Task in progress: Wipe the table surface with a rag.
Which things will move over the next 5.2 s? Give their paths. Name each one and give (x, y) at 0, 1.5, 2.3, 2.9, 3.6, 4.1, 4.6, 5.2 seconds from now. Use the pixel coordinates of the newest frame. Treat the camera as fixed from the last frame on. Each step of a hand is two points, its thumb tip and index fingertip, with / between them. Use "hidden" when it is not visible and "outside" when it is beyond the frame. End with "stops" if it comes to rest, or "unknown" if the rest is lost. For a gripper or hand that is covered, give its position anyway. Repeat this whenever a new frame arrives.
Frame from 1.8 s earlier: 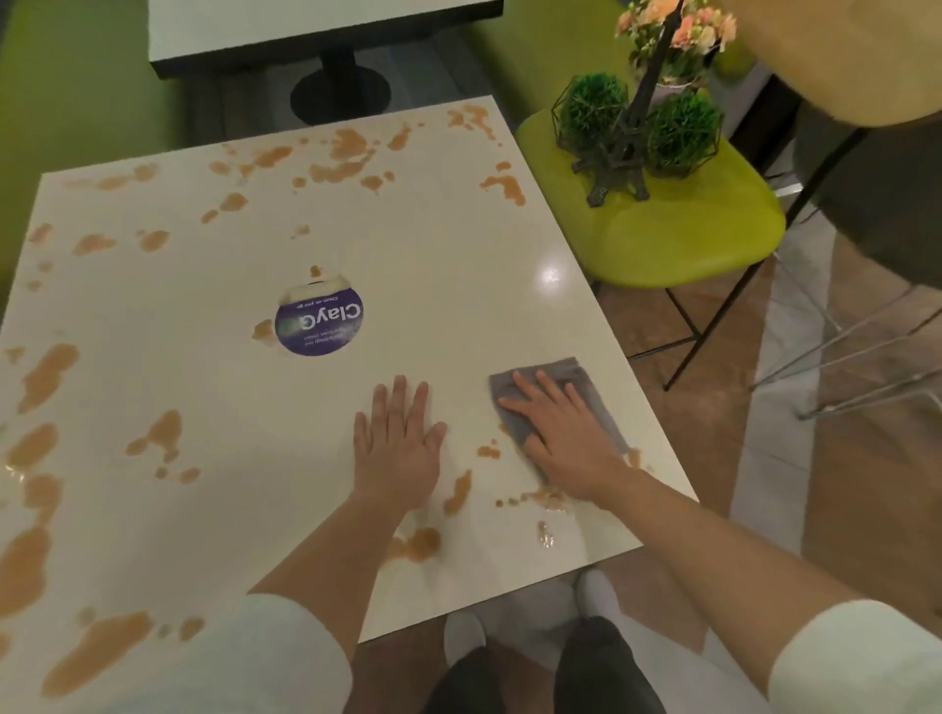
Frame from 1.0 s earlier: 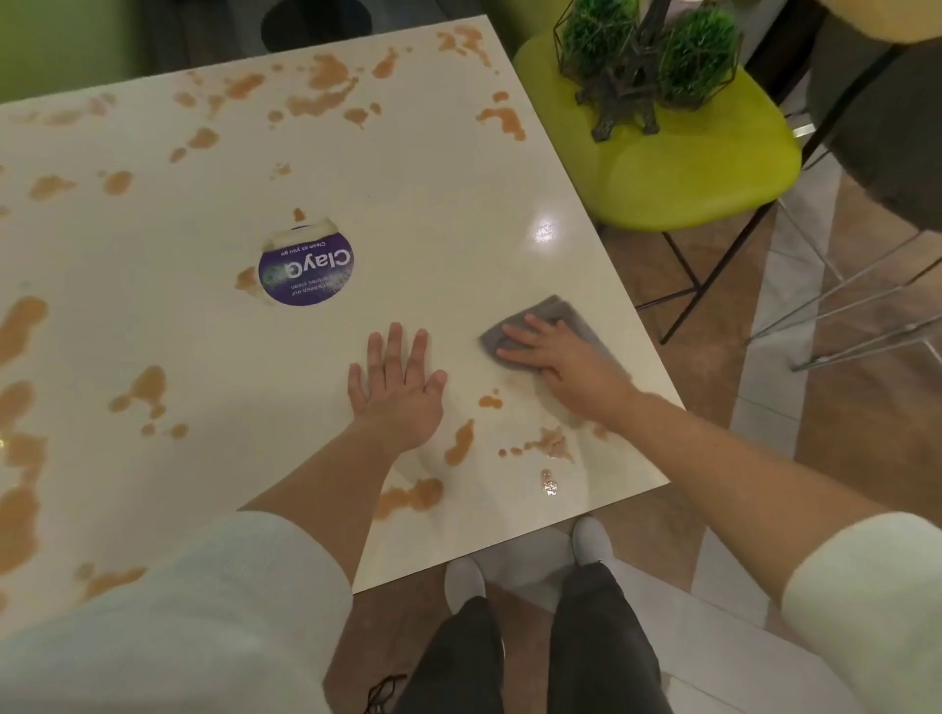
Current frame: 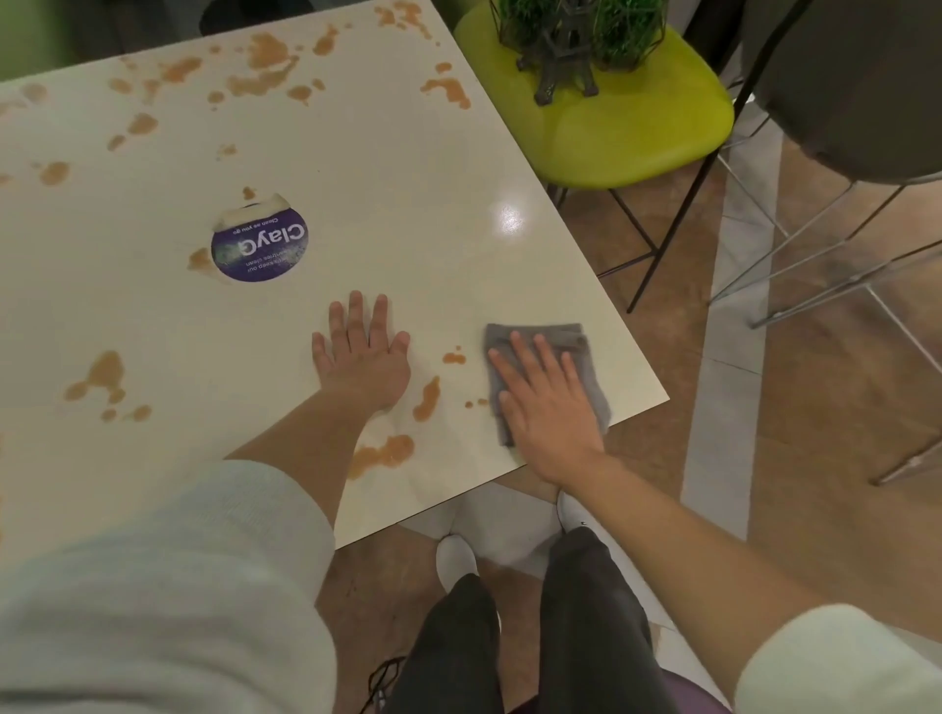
gray rag: (545, 383) (490, 372) (513, 395) (624, 371) (466, 412) (480, 373) (473, 385) (401, 436)
left hand: (396, 333)/(376, 295) (397, 332)/(376, 295) (397, 333)/(376, 296) (370, 352)/(375, 306) (356, 377)/(295, 339) (351, 376)/(295, 338) (312, 375)/(297, 355) (249, 518)/(231, 500)
right hand: (510, 392)/(500, 350) (451, 386)/(435, 349) (478, 413)/(464, 374) (587, 367)/(590, 325) (428, 438)/(407, 402) (445, 386)/(426, 350) (432, 390)/(429, 353) (368, 477)/(334, 437)

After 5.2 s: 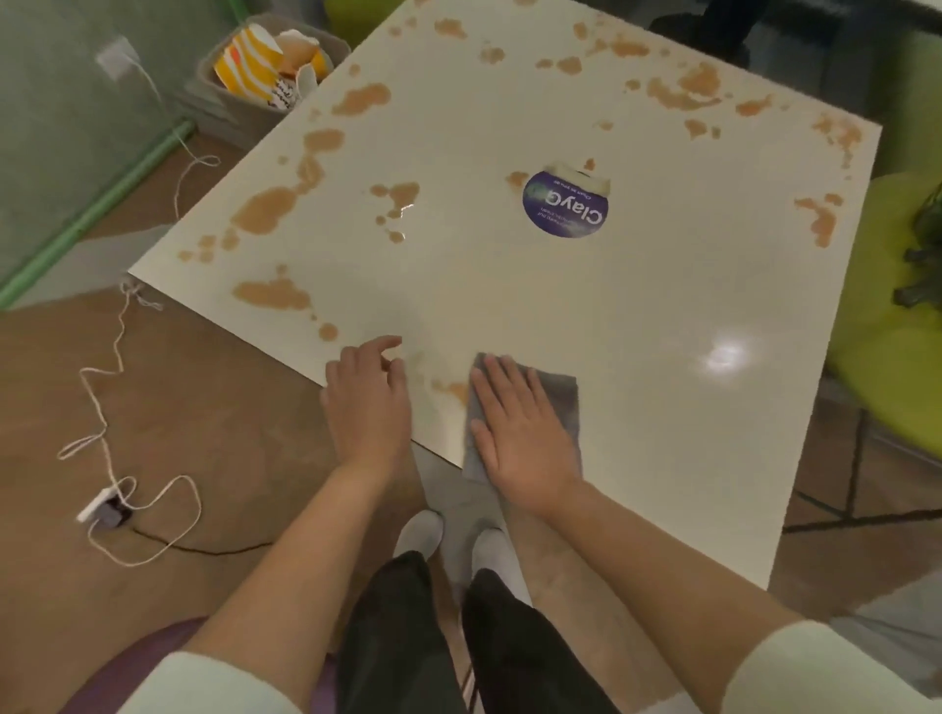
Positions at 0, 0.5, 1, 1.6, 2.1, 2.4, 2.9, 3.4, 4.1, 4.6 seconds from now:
gray rag: (523, 418) (499, 431) (486, 393) (458, 401) (456, 398) (434, 381) (364, 360) (352, 316) (311, 329) (335, 300)
left hand: (393, 360)/(394, 339) (376, 399)/(348, 401) (375, 396)/(357, 396) (377, 407)/(359, 396) (380, 405)/(362, 397) (376, 405)/(363, 398) (236, 324)/(240, 333) (240, 334)/(236, 340) (240, 335)/(236, 345) (190, 270)/(195, 306)
right hand: (476, 418)/(482, 370) (455, 440)/(446, 390) (449, 390)/(426, 357) (415, 403)/(408, 359) (418, 399)/(394, 364) (395, 379)/(379, 342) (321, 364)/(311, 327) (315, 308)/(317, 281) (272, 338)/(264, 305) (296, 297)/(296, 263)

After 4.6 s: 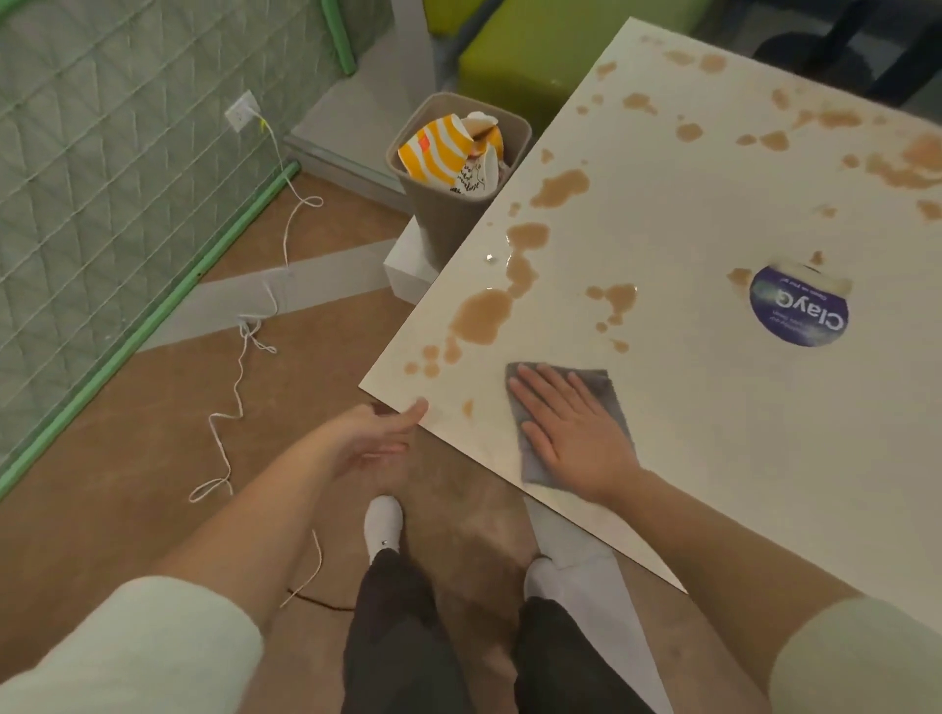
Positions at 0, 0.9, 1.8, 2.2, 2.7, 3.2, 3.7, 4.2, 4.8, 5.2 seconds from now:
gray rag: (570, 423) (457, 397) (462, 345) (527, 343) (538, 309) (498, 303) (508, 331) (576, 363) (602, 352) (610, 341)
left hand: (437, 399)/(413, 418) (382, 362)/(393, 357) (394, 323)/(412, 331) (438, 272)/(445, 299) (457, 260)/(460, 286) (458, 260)/(456, 280) (456, 258)/(460, 278) (452, 257)/(460, 270) (448, 255)/(452, 274) (444, 253)/(447, 271)
right hand: (530, 419)/(520, 377) (423, 375)/(449, 341) (435, 317)/(458, 285) (508, 311)/(537, 286) (519, 277)/(548, 256) (476, 279)/(502, 256) (477, 308)/(498, 277) (550, 335)/(576, 307) (577, 323)/(605, 299) (584, 314)/(614, 288)

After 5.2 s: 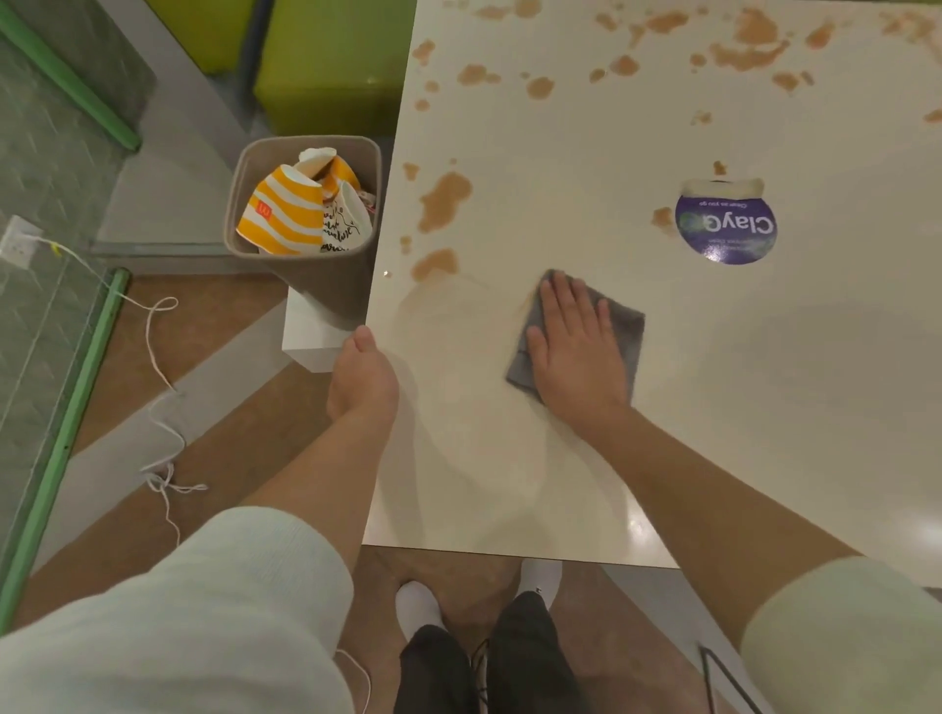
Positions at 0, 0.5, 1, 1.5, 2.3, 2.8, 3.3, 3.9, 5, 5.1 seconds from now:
gray rag: (577, 343) (537, 336) (528, 353) (539, 337) (515, 340) (507, 289) (441, 290) (508, 282) (408, 481) (447, 450)
left hand: (351, 330)/(363, 343) (353, 334)/(373, 347) (355, 330)/(370, 343) (356, 329)/(370, 339) (367, 330)/(382, 335) (367, 332)/(384, 337) (370, 331)/(384, 330) (365, 330)/(382, 333) (360, 351)/(375, 342) (367, 357)/(375, 341)
right hand: (539, 328)/(552, 285) (498, 331)/(501, 282) (483, 356)/(479, 306) (497, 344)/(488, 296) (477, 339)/(460, 303) (488, 282)/(466, 254) (411, 288)/(384, 260) (465, 271)/(467, 229) (349, 485)/(352, 424) (395, 448)/(399, 387)

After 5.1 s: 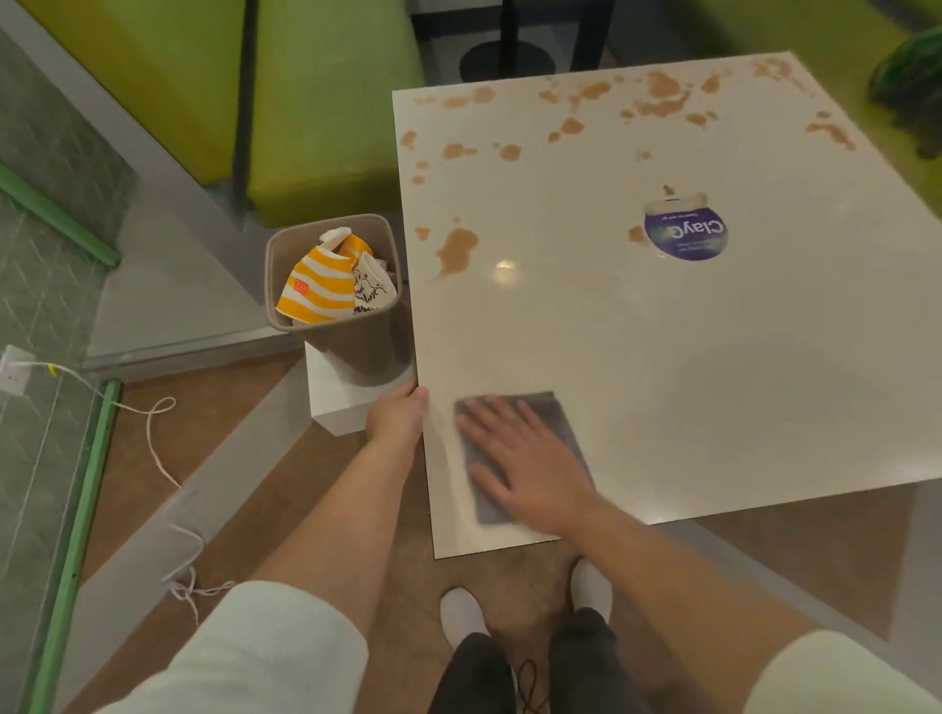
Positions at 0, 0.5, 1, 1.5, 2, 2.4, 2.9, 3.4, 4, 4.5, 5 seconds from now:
gray rag: (520, 455) (513, 419) (500, 347) (517, 253) (487, 249) (464, 242) (470, 268) (494, 268) (486, 289) (519, 264) (461, 245)
left hand: (426, 392)/(427, 379) (427, 393)/(427, 379) (404, 321)/(415, 315) (414, 293)/(404, 283) (414, 296)/(404, 285) (416, 302)/(407, 291) (418, 300)/(408, 287) (403, 299)/(411, 294) (403, 282)/(403, 287) (418, 249)/(403, 242) (392, 216)/(401, 225)
right hand: (475, 462)/(464, 410) (471, 414)/(470, 372) (468, 334)/(465, 306) (491, 237)/(490, 212) (459, 243)/(449, 219) (437, 239)/(417, 223) (451, 277)/(421, 266) (467, 270)/(446, 250) (451, 284)/(447, 256) (484, 255)/(485, 231) (436, 234)/(425, 211)

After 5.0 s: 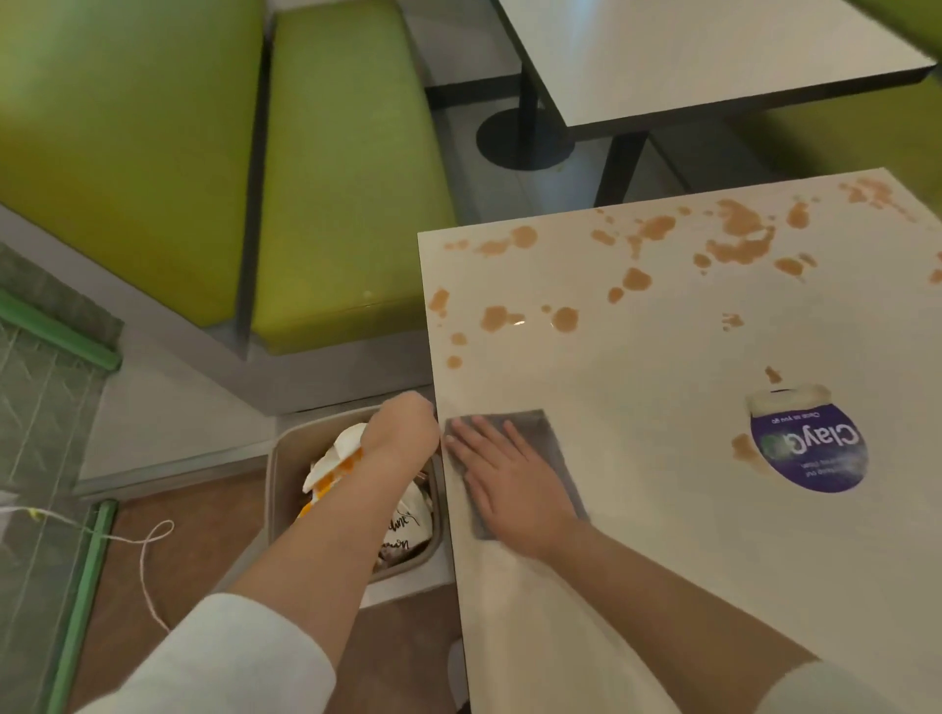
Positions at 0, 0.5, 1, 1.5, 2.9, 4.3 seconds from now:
gray rag: (514, 471) (511, 388) (482, 386) (549, 382) (567, 308) (491, 330)
left hand: (423, 419)/(433, 424) (428, 358)/(433, 358) (432, 366)/(430, 359) (452, 359)/(430, 345) (447, 356)/(429, 348) (452, 365)/(431, 358)
right hand: (481, 458)/(465, 418) (478, 379)/(464, 357) (450, 377)/(438, 349) (515, 373)/(511, 343) (537, 297)/(530, 271) (468, 339)/(433, 334)

